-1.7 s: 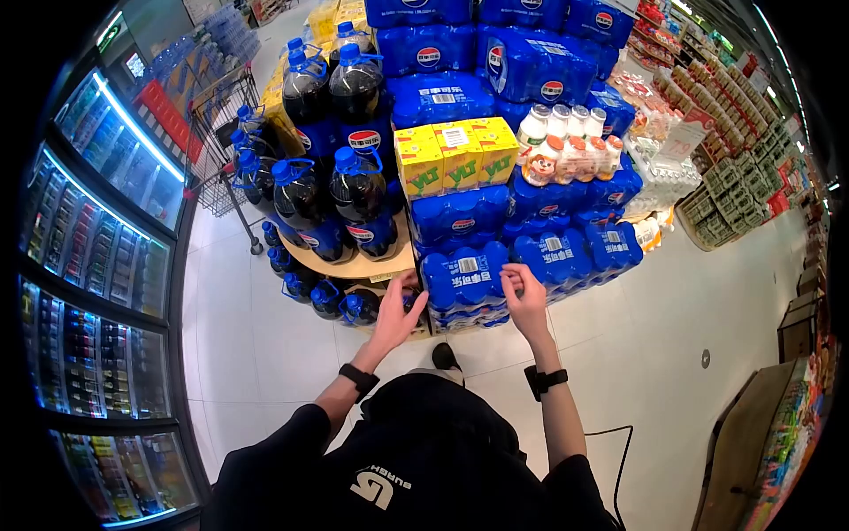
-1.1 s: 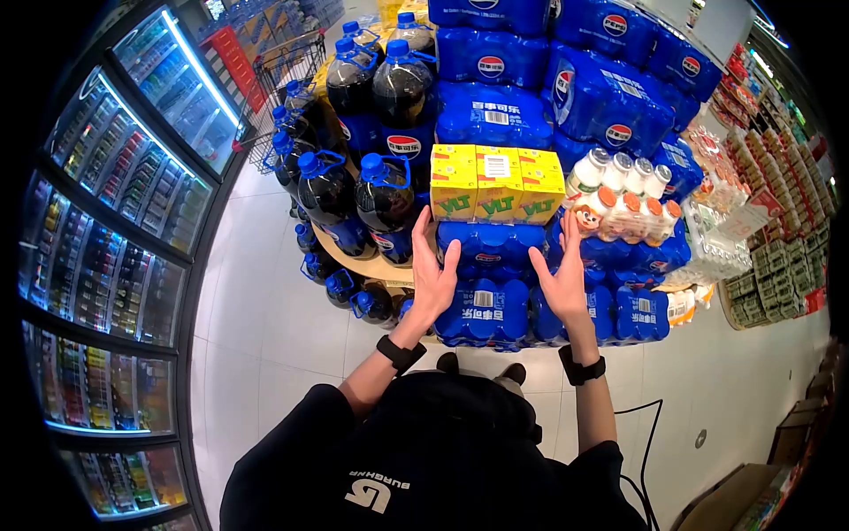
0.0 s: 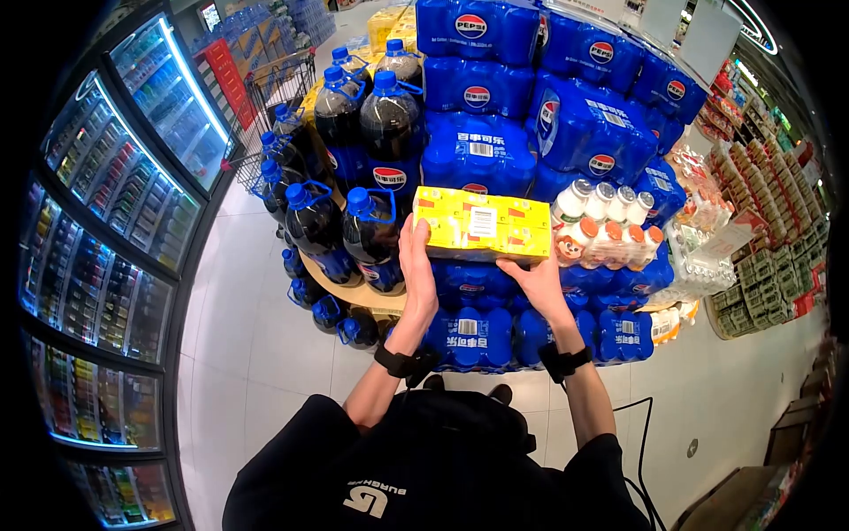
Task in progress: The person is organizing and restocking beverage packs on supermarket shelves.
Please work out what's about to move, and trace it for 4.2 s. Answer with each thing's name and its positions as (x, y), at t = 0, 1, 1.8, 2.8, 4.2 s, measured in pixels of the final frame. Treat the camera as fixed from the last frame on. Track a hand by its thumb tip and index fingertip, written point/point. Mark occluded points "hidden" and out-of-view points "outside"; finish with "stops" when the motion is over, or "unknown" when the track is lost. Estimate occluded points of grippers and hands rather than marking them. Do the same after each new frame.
yellow VLT lemon tea six-pack: (482, 226) (467, 345) (464, 329) stops
left hand: (418, 226)/(425, 214) (409, 306)/(431, 317) (404, 309)/(413, 306) (423, 326)/(427, 294) (464, 302)/(461, 297)
right hand: (498, 266)/(530, 218) (486, 370)/(512, 327) (481, 355)/(510, 303) (448, 340)/(455, 311) (477, 306)/(478, 304)

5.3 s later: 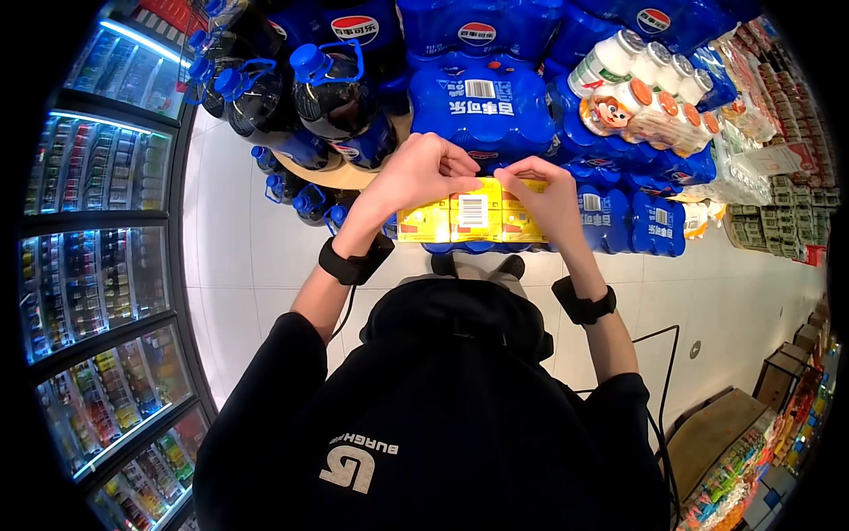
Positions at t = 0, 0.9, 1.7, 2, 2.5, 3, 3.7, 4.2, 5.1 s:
yellow VLT lemon tea six-pack: (472, 211) (473, 210) (473, 210) (473, 210) (473, 210) (472, 208) (475, 242) (517, 227) (505, 206)
left hand: (472, 184)/(471, 170) (472, 265)/(483, 218) (422, 255)/(428, 200) (454, 255)/(463, 198) (431, 241)/(420, 172) (439, 247)/(423, 187) (441, 241)/(427, 203) (501, 234)/(491, 177) (492, 212)/(473, 158)
right hand: (499, 177)/(505, 177) (491, 257)/(493, 222) (430, 255)/(448, 203) (469, 250)/(480, 200) (522, 243)/(565, 183) (511, 248)/(522, 197) (544, 222)/(514, 218) (535, 201)/(495, 185) (512, 192)/(476, 181)

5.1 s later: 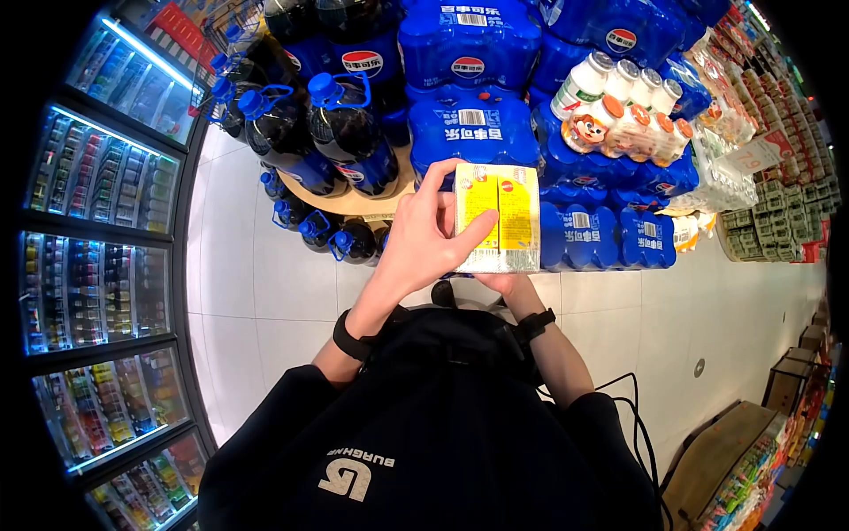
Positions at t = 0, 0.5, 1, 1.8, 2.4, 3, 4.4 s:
yellow VLT lemon tea six-pack: (496, 219) (462, 213) (465, 248) (460, 244) (487, 229) (491, 254) (506, 228)
left hand: (483, 218)/(465, 172) (477, 216)/(427, 166) (399, 218)/(420, 222) (376, 209)/(430, 200) (395, 194)/(423, 192) (448, 200)/(493, 211) (414, 237)/(437, 178)
right hand: (504, 210)/(470, 202) (510, 212)/(475, 206) (535, 247)/(540, 208) (515, 250)/(528, 196) (557, 245)/(527, 234) (560, 244)/(535, 228) (506, 315)/(584, 246)

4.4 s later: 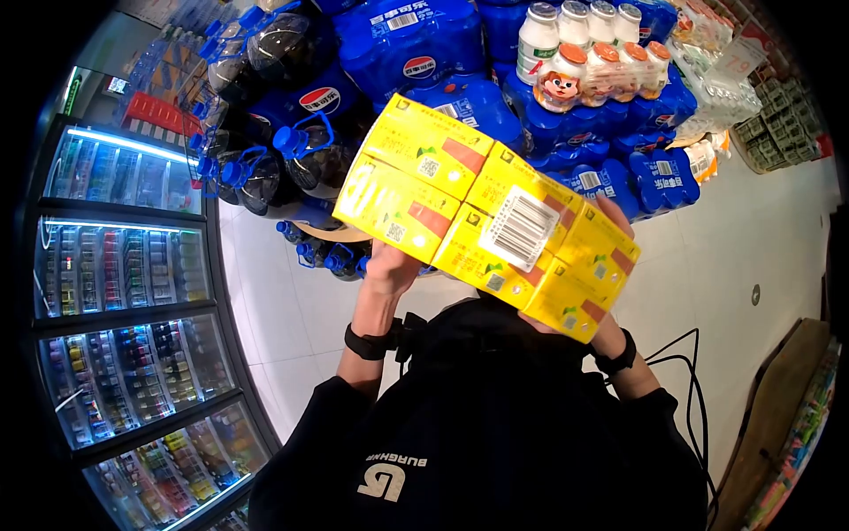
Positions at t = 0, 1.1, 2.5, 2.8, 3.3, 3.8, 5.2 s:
yellow VLT lemon tea six-pack: (494, 219) (529, 201) (504, 350) (488, 408) (446, 443) (281, 426) (155, 274)
left hand: (406, 255)/(420, 188) (493, 301)/(448, 200) (458, 344)/(458, 318) (452, 425)/(438, 399) (433, 485)/(390, 446) (259, 466)/(251, 429) (156, 309)/(165, 289)
right hand: (516, 307)/(579, 215) (665, 229)/(617, 177) (578, 338)/(544, 327) (556, 394)/(526, 382) (506, 398)/(477, 391) (335, 417)/(325, 384) (142, 269)/(157, 242)

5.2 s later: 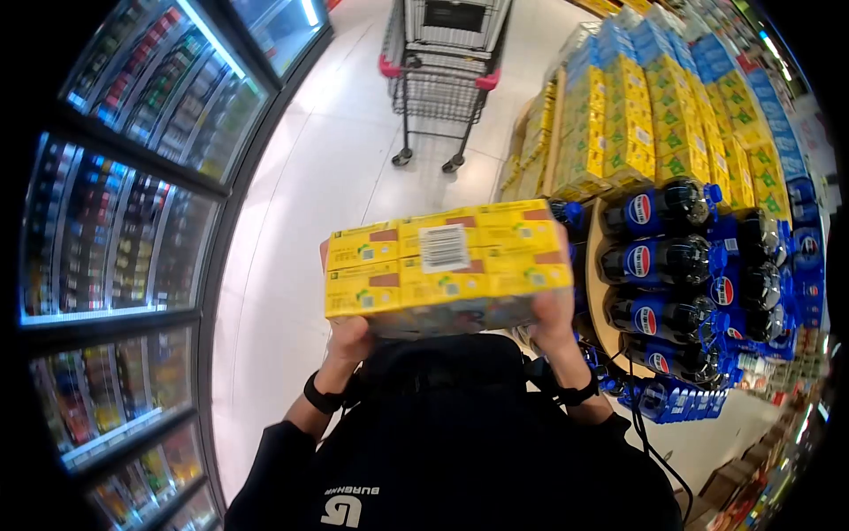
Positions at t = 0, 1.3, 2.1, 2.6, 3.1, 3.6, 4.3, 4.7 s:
yellow VLT lemon tea six-pack: (447, 268) (510, 119) (590, 105) (608, 67) (612, 60) (622, 44) (620, 69) (616, 73)
left hand: (343, 322)/(366, 265) (502, 79)/(501, 98) (586, 46)/(586, 82) (605, 52)/(603, 80) (601, 41)/(603, 68) (601, 35)/(608, 61) (581, 23)/(594, 48) (586, 36)/(591, 57)
right hand: (533, 298)/(531, 223) (549, 125)/(530, 143) (626, 135)/(608, 144) (657, 85)/(649, 92) (649, 73)/(654, 102) (634, 57)/(650, 76) (664, 97)/(643, 95) (659, 101)/(640, 101)

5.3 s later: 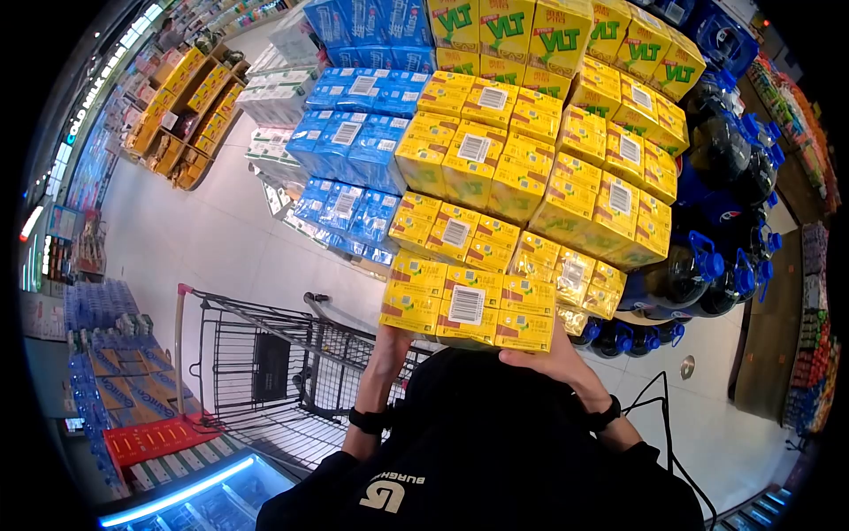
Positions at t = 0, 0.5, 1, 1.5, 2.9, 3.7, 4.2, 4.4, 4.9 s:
yellow VLT lemon tea six-pack: (468, 303) (476, 305) (471, 290) (462, 242) (457, 234) (455, 236) (455, 236) (458, 241) (458, 278)
left hand: (385, 320)/(404, 285) (405, 312)/(426, 291) (413, 288)/(421, 274) (414, 265)/(414, 241) (414, 247)/(414, 228) (412, 251)/(409, 225) (411, 249)/(409, 225) (362, 234)/(403, 218) (336, 265)/(393, 256)
right hand: (501, 361)/(520, 287) (508, 360)/(526, 296) (500, 349)/(525, 273) (485, 300)/(519, 239) (480, 286)/(518, 227) (482, 287)/(519, 229) (481, 290)/(518, 229) (489, 296)/(521, 229) (533, 290)/(524, 212)

